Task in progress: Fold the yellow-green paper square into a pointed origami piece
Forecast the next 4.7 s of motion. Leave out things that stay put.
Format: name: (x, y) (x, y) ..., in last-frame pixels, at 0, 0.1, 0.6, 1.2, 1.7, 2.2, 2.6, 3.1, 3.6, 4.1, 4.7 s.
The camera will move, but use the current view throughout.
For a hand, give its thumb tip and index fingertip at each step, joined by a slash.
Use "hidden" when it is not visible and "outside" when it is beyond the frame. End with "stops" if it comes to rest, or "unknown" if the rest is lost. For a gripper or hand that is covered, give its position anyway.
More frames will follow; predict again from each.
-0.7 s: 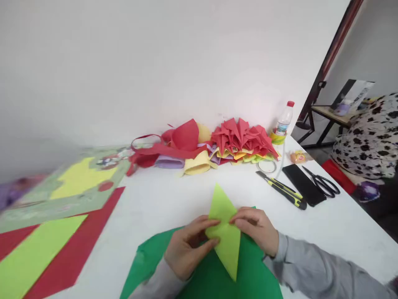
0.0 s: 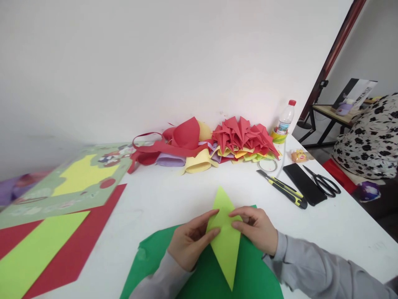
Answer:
folded yellow-green origami paper: (225, 233) (226, 233) (225, 231) (227, 233) (220, 230) (225, 240) (230, 252) (228, 264) (236, 240) stops
left hand: (219, 230)/(218, 212) (220, 231)/(219, 213) (220, 233)/(218, 212) (213, 249)/(216, 214) (213, 235)/(214, 214) (217, 223)/(212, 204) (228, 232)/(230, 221) (214, 213)/(206, 232) (214, 224)/(218, 220) (231, 243)/(228, 214) (229, 244)/(225, 216)
right hand: (231, 225)/(226, 220) (231, 224)/(226, 220) (232, 223)/(227, 214) (236, 216)/(229, 214) (236, 232)/(228, 215) (230, 224)/(231, 213) (226, 224)/(236, 232) (222, 237)/(236, 240) (233, 215)/(234, 211) (226, 243)/(222, 211) (235, 227)/(229, 205)

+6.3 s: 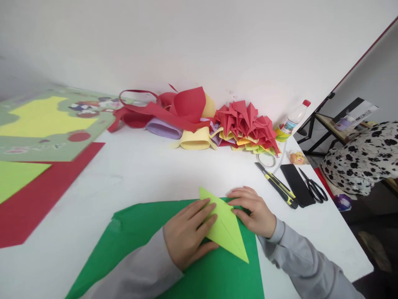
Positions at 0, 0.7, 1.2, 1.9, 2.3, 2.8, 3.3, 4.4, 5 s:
folded yellow-green origami paper: (224, 224) (219, 218) (220, 219) (224, 221) (222, 223) (215, 221) stops
left hand: (218, 242)/(217, 217) (212, 236)/(217, 219) (212, 231)/(220, 227) (217, 252)/(227, 218) (218, 257)/(226, 216) (222, 265)/(207, 213) (219, 249)/(204, 204) (223, 246)/(220, 206) (222, 235)/(217, 204)
right hand: (234, 210)/(226, 208) (234, 213)/(227, 212) (232, 217)/(230, 217) (231, 205)/(226, 199) (222, 225)/(221, 205) (220, 225)/(222, 205) (220, 226)/(221, 205) (222, 230)/(228, 213) (223, 221)/(224, 198)

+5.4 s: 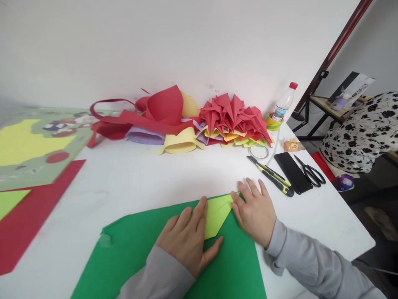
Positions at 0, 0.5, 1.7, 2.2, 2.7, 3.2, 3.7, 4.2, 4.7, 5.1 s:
left hand: (217, 233)/(207, 204) (217, 231)/(208, 204) (216, 240)/(218, 219) (217, 239)/(221, 219) (202, 234)/(222, 227) (205, 234)/(218, 229) (207, 239)/(211, 239) (205, 240)/(213, 236) stops
right hand: (230, 203)/(231, 193) (239, 196)/(238, 188) (222, 211)/(222, 186) (233, 189)/(228, 180) (237, 196)/(234, 194) (235, 195)/(233, 194) (234, 199)/(234, 195) (235, 192)/(233, 194) (237, 189)/(234, 192) (236, 194)/(234, 194)

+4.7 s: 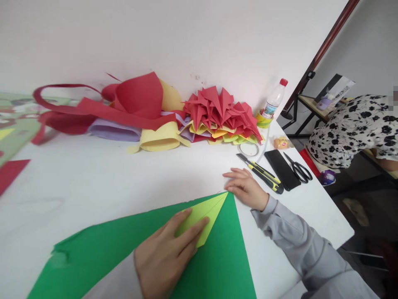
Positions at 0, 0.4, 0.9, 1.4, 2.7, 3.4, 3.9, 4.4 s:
folded yellow-green origami paper: (193, 226) (193, 227) (193, 227) (194, 226) (190, 232) (195, 237) (194, 265) (195, 278)
right hand: (226, 189)/(223, 192) (225, 194)/(223, 194) (218, 204)/(220, 189) (221, 196)/(220, 190) (225, 197)/(226, 195) (227, 192)/(227, 195) (202, 234)/(207, 228) (202, 242)/(207, 249)

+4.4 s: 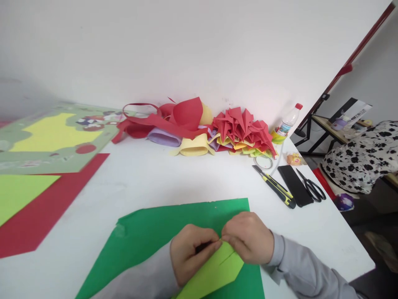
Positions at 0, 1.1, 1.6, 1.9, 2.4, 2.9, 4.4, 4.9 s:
folded yellow-green origami paper: (216, 269) (230, 221) (225, 221) (227, 218) (222, 215) (211, 213) (220, 228) (220, 229)
left hand: (221, 242)/(209, 264) (205, 212)/(192, 229) (211, 213)/(199, 231) (209, 211)/(197, 228) (201, 202)/(192, 213) (196, 195)/(180, 223) (209, 230)/(219, 226) (214, 234)/(220, 227)
right hand: (224, 237)/(225, 247) (241, 199)/(242, 209) (238, 198)/(244, 212) (242, 193)/(250, 208) (230, 214)/(242, 214) (223, 215)/(234, 220) (234, 225)/(223, 226) (228, 216)/(229, 221)

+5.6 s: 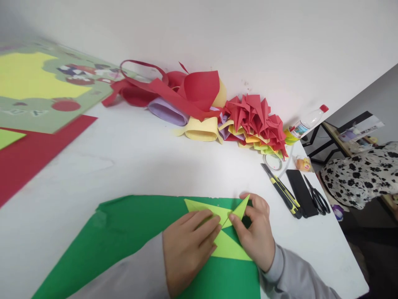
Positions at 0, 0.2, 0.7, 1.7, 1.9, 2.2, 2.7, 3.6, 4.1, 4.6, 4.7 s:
folded yellow-green origami paper: (221, 228) (221, 229) (223, 229) (222, 228) (222, 228) (223, 223) (238, 203) (223, 226) (218, 233) stops
left hand: (215, 236)/(222, 229) (216, 237)/(222, 229) (214, 235)/(223, 228) (213, 241)/(223, 230) (212, 241)/(223, 231) (184, 214)/(206, 195) (202, 207)/(208, 190) (176, 203)/(195, 209) (212, 232)/(220, 235) stops
right hand: (233, 213)/(236, 220) (233, 214)/(236, 220) (234, 213)/(236, 213) (236, 211)/(239, 218) (236, 211)/(241, 220) (243, 209)/(240, 207) (256, 199)/(249, 195) (242, 217)/(239, 219) (231, 219)/(233, 221) (233, 212)/(237, 221) (233, 213)/(237, 222)

